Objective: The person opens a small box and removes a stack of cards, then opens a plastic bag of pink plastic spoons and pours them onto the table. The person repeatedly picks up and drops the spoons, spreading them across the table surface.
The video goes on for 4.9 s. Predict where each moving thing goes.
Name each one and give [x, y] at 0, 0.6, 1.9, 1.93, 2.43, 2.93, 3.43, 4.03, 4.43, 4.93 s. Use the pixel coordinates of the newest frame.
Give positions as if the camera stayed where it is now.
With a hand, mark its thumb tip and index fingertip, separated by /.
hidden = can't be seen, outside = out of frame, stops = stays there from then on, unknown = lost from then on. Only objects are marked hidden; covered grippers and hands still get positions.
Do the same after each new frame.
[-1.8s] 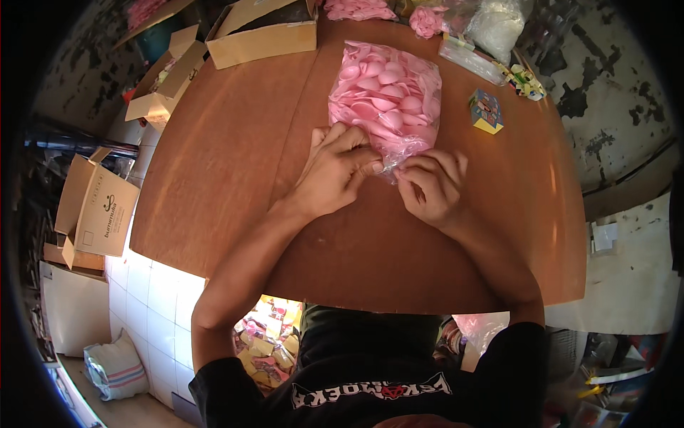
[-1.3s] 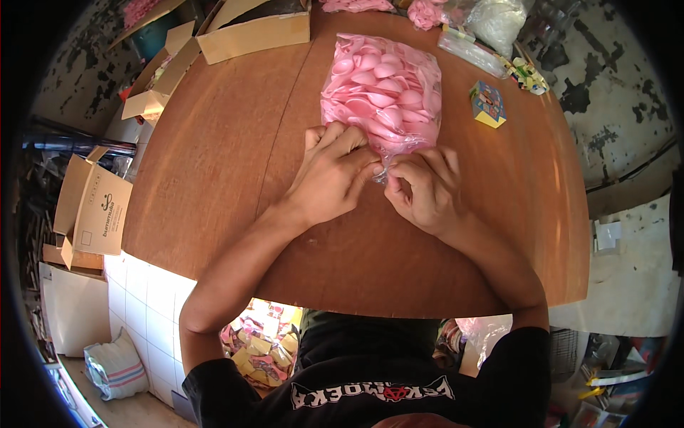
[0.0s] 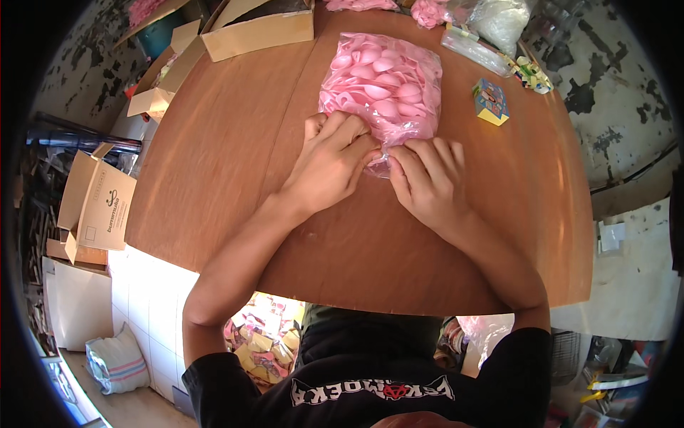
clear plastic bag of pink spoons: [382, 91] [376, 93] [383, 93] [384, 93] [392, 94] [392, 93] [391, 95] [395, 97] stops
left hand: [372, 153]/[371, 146] [377, 161]/[376, 154] [371, 173]/[377, 161] [368, 174]/[374, 162] [368, 173]/[368, 166] [364, 169]/[370, 159] [364, 167]/[362, 163] [365, 172]/[367, 168] [360, 169]/[361, 160] [368, 165]/[367, 160]
right hand: [398, 160]/[397, 152] [398, 163]/[399, 157] [385, 167]/[396, 161] [383, 167]/[394, 162] [385, 169]/[396, 168] [384, 170]/[397, 168] [385, 168]/[393, 162] [389, 164]/[393, 157] [388, 163]/[391, 158] [390, 165]/[389, 162]

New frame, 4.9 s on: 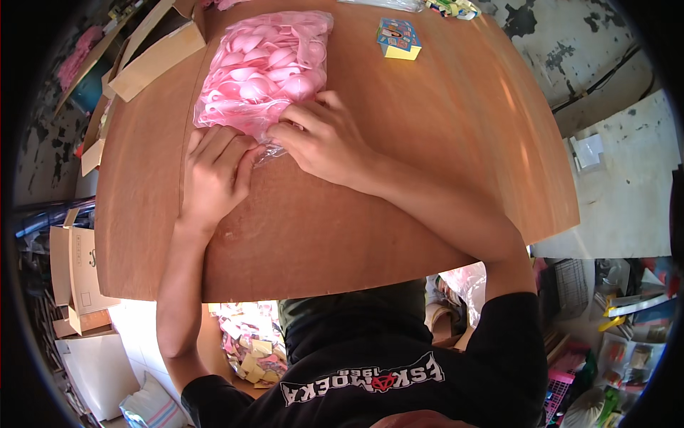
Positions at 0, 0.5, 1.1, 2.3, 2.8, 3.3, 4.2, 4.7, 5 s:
left hand: [255, 150]/[251, 146] [248, 152]/[247, 145] [267, 155]/[265, 151] [235, 140]/[231, 130] [247, 140]/[244, 127] [235, 140]/[226, 129] [261, 147]/[254, 143] [270, 147]/[261, 138] [261, 138]/[256, 134]
right hand: [284, 140]/[280, 138] [281, 139]/[280, 136] [285, 135]/[286, 132] [297, 129]/[288, 119] [281, 139]/[277, 123] [274, 137]/[287, 129] [282, 137]/[282, 131] stops

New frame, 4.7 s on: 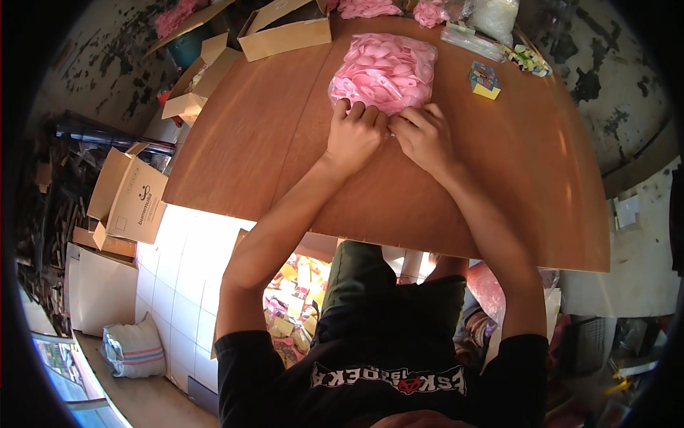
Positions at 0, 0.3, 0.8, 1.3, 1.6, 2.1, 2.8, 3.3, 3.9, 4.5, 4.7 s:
clear plastic bag of pink spoons: [385, 74] [385, 74] [385, 74] [387, 74] [387, 75] [388, 82] [387, 82] [388, 81] [388, 86] [407, 60] [415, 55]
left hand: [380, 131]/[376, 120] [379, 119]/[374, 116] [377, 128]/[373, 122] [378, 131]/[376, 121] [374, 126]/[368, 118] [362, 119]/[354, 106] [364, 141]/[355, 131] [355, 134]/[359, 119] [359, 148]/[359, 97] [388, 105]/[389, 66] [392, 95]/[396, 56]
right hand: [395, 125]/[394, 124] [396, 123]/[396, 121] [394, 127]/[393, 125] [399, 126]/[397, 124] [400, 117]/[399, 111] [424, 120]/[425, 107] [402, 134]/[412, 131] [410, 118]/[413, 110] [408, 141]/[400, 115] [425, 101]/[419, 83] [433, 86]/[427, 72]

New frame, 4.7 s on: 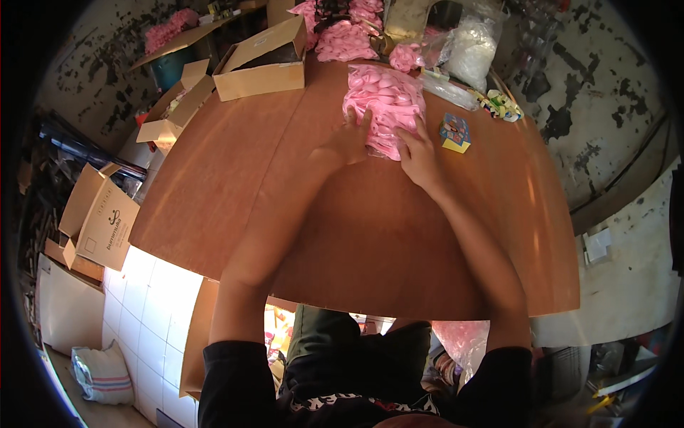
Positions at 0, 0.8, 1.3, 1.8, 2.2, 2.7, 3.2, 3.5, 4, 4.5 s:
bunch of pink plastic spoons: hidden hidden [368, 151] [370, 170] [367, 178] [386, 169] [348, 164] [318, 157] [324, 156] [279, 120]
left hand: [360, 149]/[367, 108] [343, 147]/[341, 144] [349, 147]/[344, 145] [340, 146]/[338, 144] [341, 151]/[335, 146] [352, 159]/[342, 143] [354, 188]/[347, 152] [331, 169]/[326, 151] [338, 176]/[328, 157] [277, 135]/[267, 126]
right hand: [401, 142]/[397, 126] [390, 162]/[381, 155] [378, 156]/[389, 145] [385, 176]/[384, 157] [384, 186]/[381, 172] [378, 176]/[378, 177] [370, 157]/[362, 155] [381, 161]/[378, 158] [346, 154]/[339, 155] [376, 143]/[376, 124]

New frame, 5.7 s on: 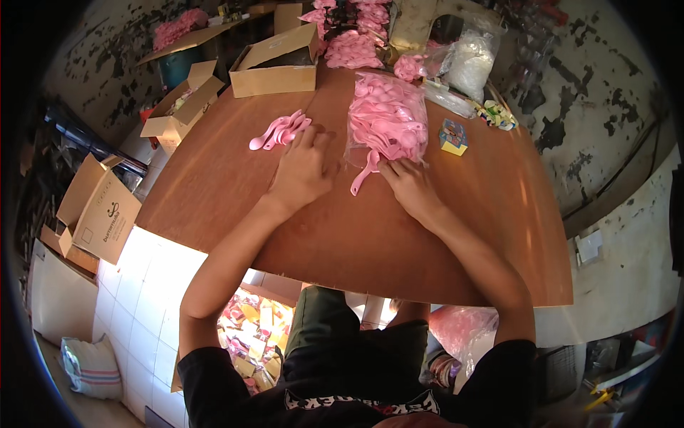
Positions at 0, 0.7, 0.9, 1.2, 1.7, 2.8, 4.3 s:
bunch of pink plastic spoons: hidden [412, 186] [430, 189] [391, 204] [340, 179] [321, 162] [301, 133]
pink plastic spoon: [364, 172] [367, 171] [363, 158] hidden hidden hidden hidden
left hand: [335, 157]/[329, 127] [359, 188]/[354, 174] [353, 178]/[349, 166] [389, 222]/[375, 178] [346, 209]/[339, 185] [340, 162]/[336, 152] [308, 129]/[283, 112]
right hand: [395, 177]/[385, 165] [418, 201]/[415, 187] [439, 170]/[434, 154] [388, 179]/[380, 170] [365, 168]/[362, 166] [340, 189]/[346, 190] [373, 159]/[383, 135]

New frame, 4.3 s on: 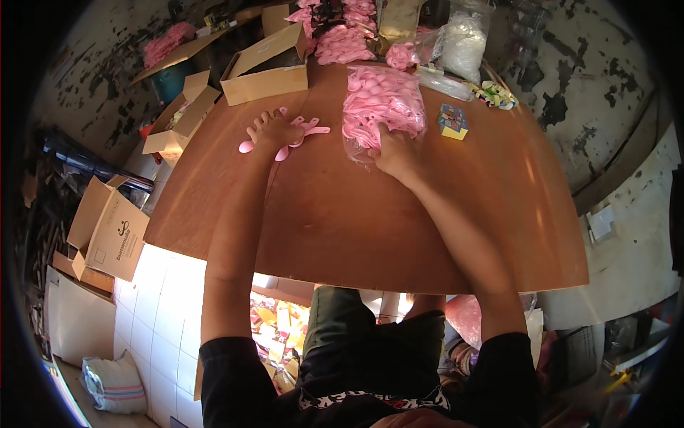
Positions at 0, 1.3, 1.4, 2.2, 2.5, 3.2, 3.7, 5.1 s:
bunch of pink plastic spoons: hidden [434, 153] [433, 152] [303, 157] [302, 168] [279, 115] [282, 121] [283, 137]
left hand: [304, 129]/[278, 114] [409, 174]/[411, 176] [406, 166]/[407, 169] [308, 136]/[317, 142] [315, 151]/[321, 161] [282, 123]/[271, 115] [289, 128]/[274, 118] [407, 224]/[416, 184]
right hand: [373, 152]/[382, 126] [434, 159]/[425, 148] [431, 159]/[425, 148] [386, 158]/[389, 146] [378, 186]/[384, 175] [395, 146]/[396, 129] [392, 143]/[404, 120] [414, 212]/[417, 194]

